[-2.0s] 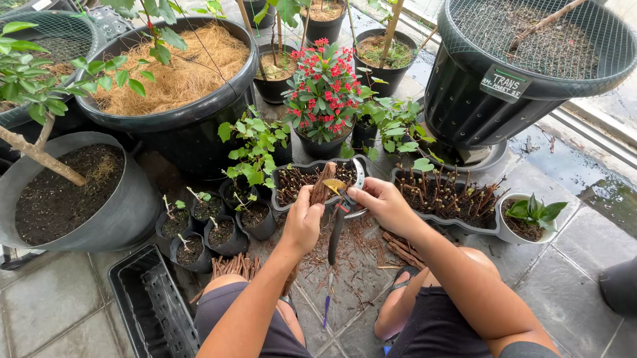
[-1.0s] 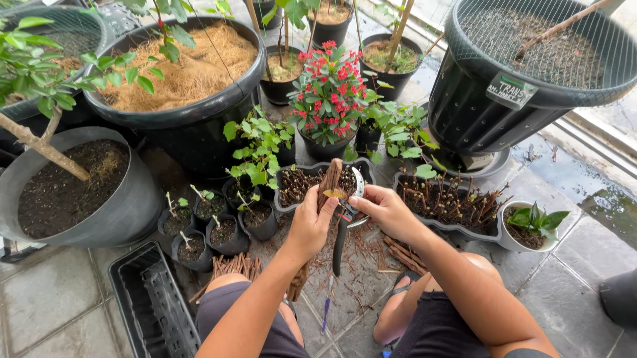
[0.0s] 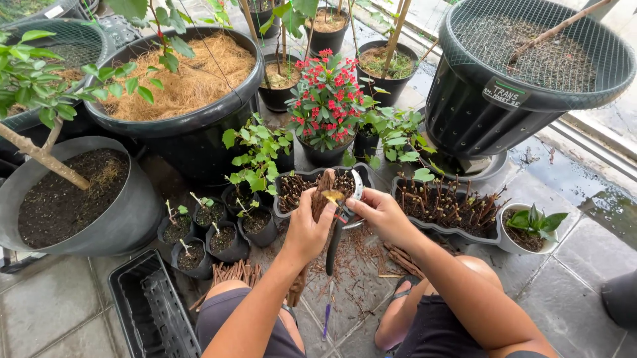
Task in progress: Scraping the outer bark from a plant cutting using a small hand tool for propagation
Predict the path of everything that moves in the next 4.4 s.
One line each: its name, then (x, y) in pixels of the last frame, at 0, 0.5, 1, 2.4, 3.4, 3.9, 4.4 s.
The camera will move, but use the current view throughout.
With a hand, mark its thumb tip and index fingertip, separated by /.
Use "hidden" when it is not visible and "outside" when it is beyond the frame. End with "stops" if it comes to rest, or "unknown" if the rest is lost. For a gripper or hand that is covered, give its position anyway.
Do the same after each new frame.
left hand: (333, 199)/(321, 192) (332, 200)/(321, 182) (332, 201)/(322, 204) (329, 201)/(331, 181) (325, 206)/(323, 192) (328, 197)/(327, 187) (317, 199)/(323, 196)
right hand: (343, 199)/(344, 206) (343, 199)/(345, 206) (349, 199)/(349, 205) (347, 204)/(350, 213) (341, 208)/(344, 215) (343, 201)/(345, 208) (355, 192)/(355, 199)

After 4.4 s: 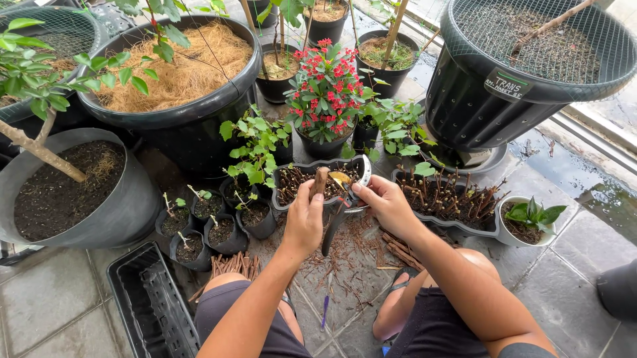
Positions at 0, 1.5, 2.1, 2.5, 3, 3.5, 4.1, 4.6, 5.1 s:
pruning shears with black handles: (345, 202) (341, 209) (342, 206) (352, 195) (336, 216) (338, 216) (338, 207) (342, 200) (353, 193)
left hand: (317, 192)/(323, 189) (330, 193)/(324, 195) (332, 195)/(325, 193) (313, 186)/(318, 178) (310, 193)/(328, 181) (322, 198)/(327, 186) (326, 191)/(331, 192) (329, 190)/(329, 205) (311, 188)/(307, 166)
right hand: (355, 185)/(355, 192) (349, 197)/(350, 202) (353, 193)/(353, 200) (361, 177)/(361, 186) (343, 203)/(345, 211) (344, 199)/(347, 208) (348, 196)/(348, 202) (352, 196)/(353, 200) (363, 179)/(364, 186)

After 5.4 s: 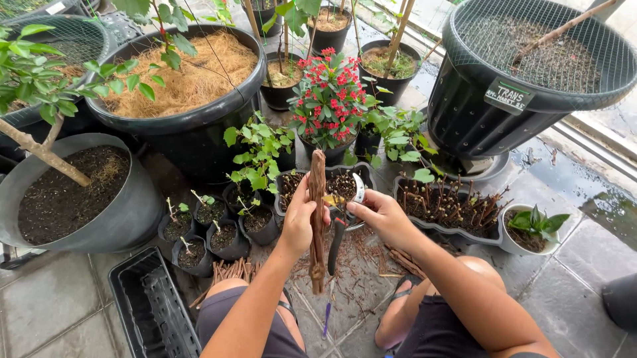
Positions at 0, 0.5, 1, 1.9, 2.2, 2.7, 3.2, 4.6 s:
thick brown woody cutting: (317, 222) (325, 228) (317, 222) (322, 228) (321, 233) (319, 229) (313, 226) (321, 234)
left hand: (313, 197)/(313, 172) (329, 201)/(330, 180) (332, 199)/(326, 184) (327, 201)/(331, 194) (327, 207)/(330, 195) (336, 200)/(332, 200) (340, 199)/(319, 224) (334, 205)/(331, 197)
right hand: (343, 202)/(346, 206) (348, 200)/(351, 210) (352, 200)/(354, 208) (352, 197)/(356, 208) (347, 204)/(352, 215) (351, 200)/(355, 210) (357, 202)/(360, 209) (347, 207)/(350, 217)

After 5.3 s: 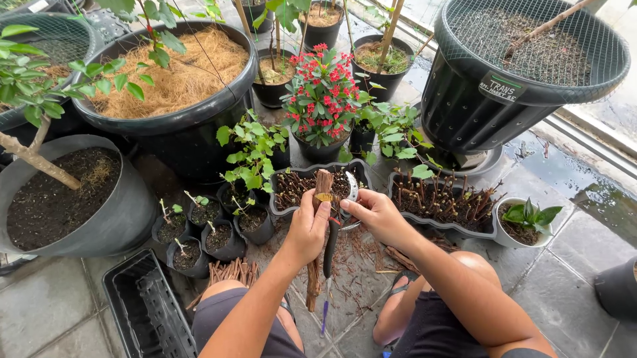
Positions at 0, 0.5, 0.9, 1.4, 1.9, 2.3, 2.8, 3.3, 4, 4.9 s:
thick brown woody cutting: (317, 237) (314, 236) (310, 235) (309, 235) (315, 243) (312, 237) (307, 236) (315, 241) (311, 241) (289, 206)
pruning shears with black handles: (336, 216) (338, 213) (339, 210) (339, 209) (333, 221) (337, 216) (339, 214) (337, 216) (339, 212) (323, 270)
left hand: (324, 203)/(324, 196) (328, 200)/(327, 198) (329, 198)/(326, 207) (330, 202)/(324, 215) (317, 207)/(319, 195) (322, 202)/(321, 197) (325, 199)/(319, 206) (324, 204)/(329, 208) (332, 204)/(327, 217) (258, 170)/(270, 168)
right hand: (341, 203)/(346, 212) (342, 200)/(345, 206) (346, 199)/(349, 205) (348, 200)/(350, 207) (339, 207)/(342, 216) (344, 202)/(347, 210) (344, 200)/(348, 209) (343, 202)/(346, 212) (348, 200)/(350, 208) (318, 253)/(320, 258)

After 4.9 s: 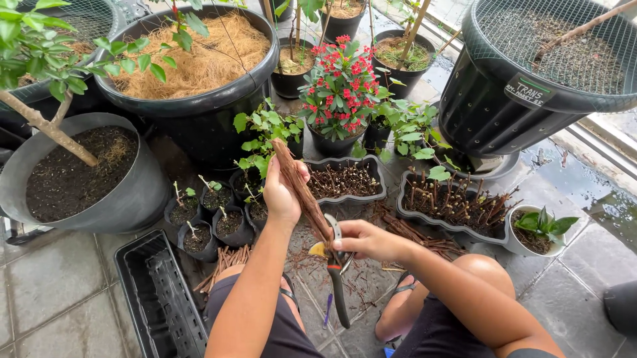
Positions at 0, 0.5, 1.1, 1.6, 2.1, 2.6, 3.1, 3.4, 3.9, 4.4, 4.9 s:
thick brown woody cutting: (304, 196) (325, 176) (333, 196) (339, 203) (336, 207) (336, 206) (336, 208) (340, 210) (336, 212) stops
pruning shears with black handles: (335, 262) (336, 248) (356, 213) (362, 202) (359, 207) (360, 203) (362, 206) (361, 207) stops
left hand: (276, 157)/(288, 157) (320, 170)/(334, 161) (321, 174)/(341, 164) (349, 191)/(348, 169) (347, 195)/(349, 175) (350, 187)/(349, 179) (350, 188)/(348, 190) (353, 191)/(354, 194) (350, 187)/(349, 200) (354, 190)/(350, 194) (354, 193)/(353, 205)
right hand: (331, 245)/(333, 250) (338, 236)/(336, 237) (358, 195)/(359, 201) (370, 183)/(370, 190) (363, 189)/(364, 195) (372, 188)/(372, 193) (366, 187)/(366, 193) (364, 188)/(363, 193) (365, 188)/(365, 193) (365, 189)/(364, 196) (365, 192)/(364, 200)

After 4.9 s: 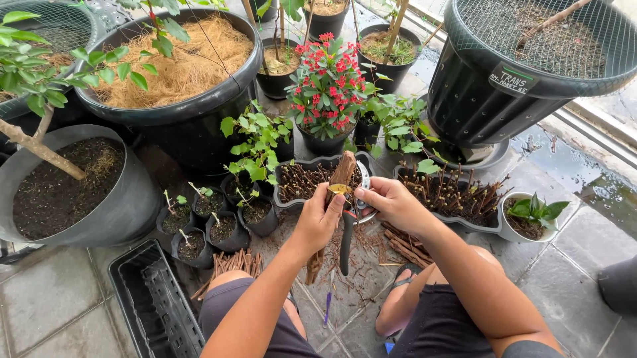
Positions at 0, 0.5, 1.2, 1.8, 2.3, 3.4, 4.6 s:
thick brown woody cutting: (328, 217) (327, 220) (316, 219) (309, 191) (330, 191) (338, 187) (337, 188)
pruning shears with black handles: (351, 211) (350, 208) (399, 159) (358, 195) (347, 204) stops
left hand: (342, 193)/(342, 205) (343, 191)/(337, 214) (317, 191)/(325, 188) (303, 179)/(310, 172) (324, 188)/(330, 176) (336, 190)/(335, 169) (336, 192)/(336, 171)
right hand: (353, 192)/(353, 199) (354, 190)/(354, 197) (402, 146)/(398, 158) (360, 178)/(361, 183) (355, 191)/(355, 197) (351, 188)/(354, 196) (355, 191)/(357, 197)

